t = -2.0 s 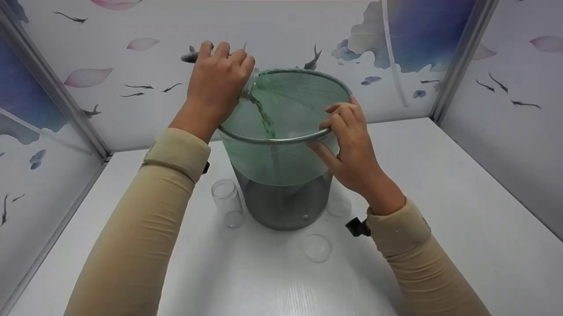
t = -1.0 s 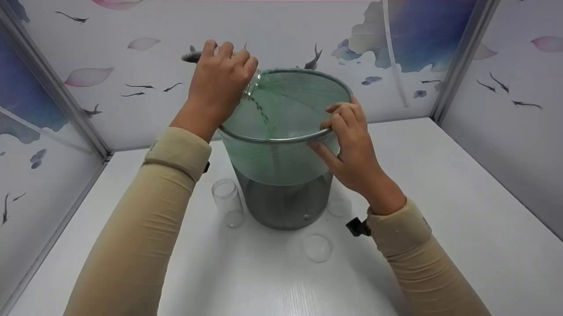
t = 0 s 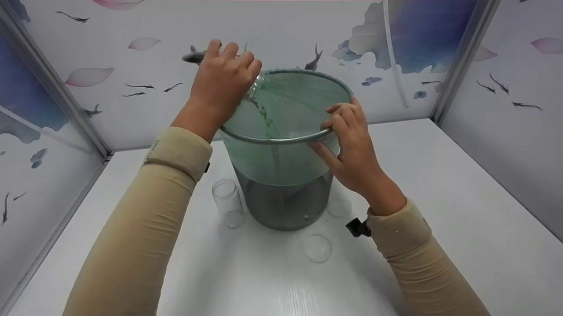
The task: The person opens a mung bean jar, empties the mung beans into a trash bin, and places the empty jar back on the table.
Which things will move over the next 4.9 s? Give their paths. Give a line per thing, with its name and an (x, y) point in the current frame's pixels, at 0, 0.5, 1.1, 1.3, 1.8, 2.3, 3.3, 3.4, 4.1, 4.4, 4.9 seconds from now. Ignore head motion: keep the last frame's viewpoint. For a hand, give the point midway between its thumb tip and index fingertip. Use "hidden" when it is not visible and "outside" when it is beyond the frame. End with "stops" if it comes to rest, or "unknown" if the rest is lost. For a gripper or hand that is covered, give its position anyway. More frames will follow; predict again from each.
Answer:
clear plastic mung bean jar: (234, 73) (235, 73) (235, 73) (236, 73) (238, 72) (239, 72) (242, 73) (242, 73) (243, 73) (245, 74) (249, 74)
left hand: (248, 70) (248, 70) (248, 71) (249, 70) (251, 71) (251, 70) (257, 71) (257, 71) (257, 73) stops

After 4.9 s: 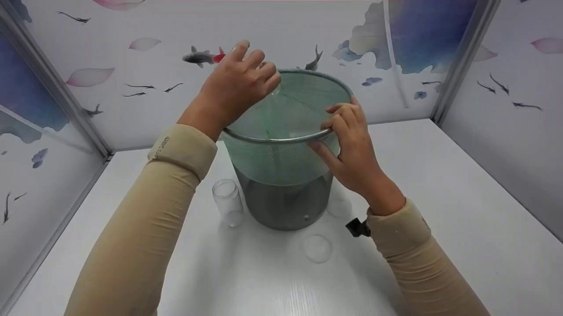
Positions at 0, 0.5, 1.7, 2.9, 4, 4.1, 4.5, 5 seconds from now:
clear plastic mung bean jar: (249, 75) (248, 74) (242, 72) (192, 64) (181, 150) (187, 160) (208, 186) (232, 210)
left hand: (261, 75) (260, 75) (256, 79) (216, 69) (199, 139) (204, 149) (225, 179) (248, 199)

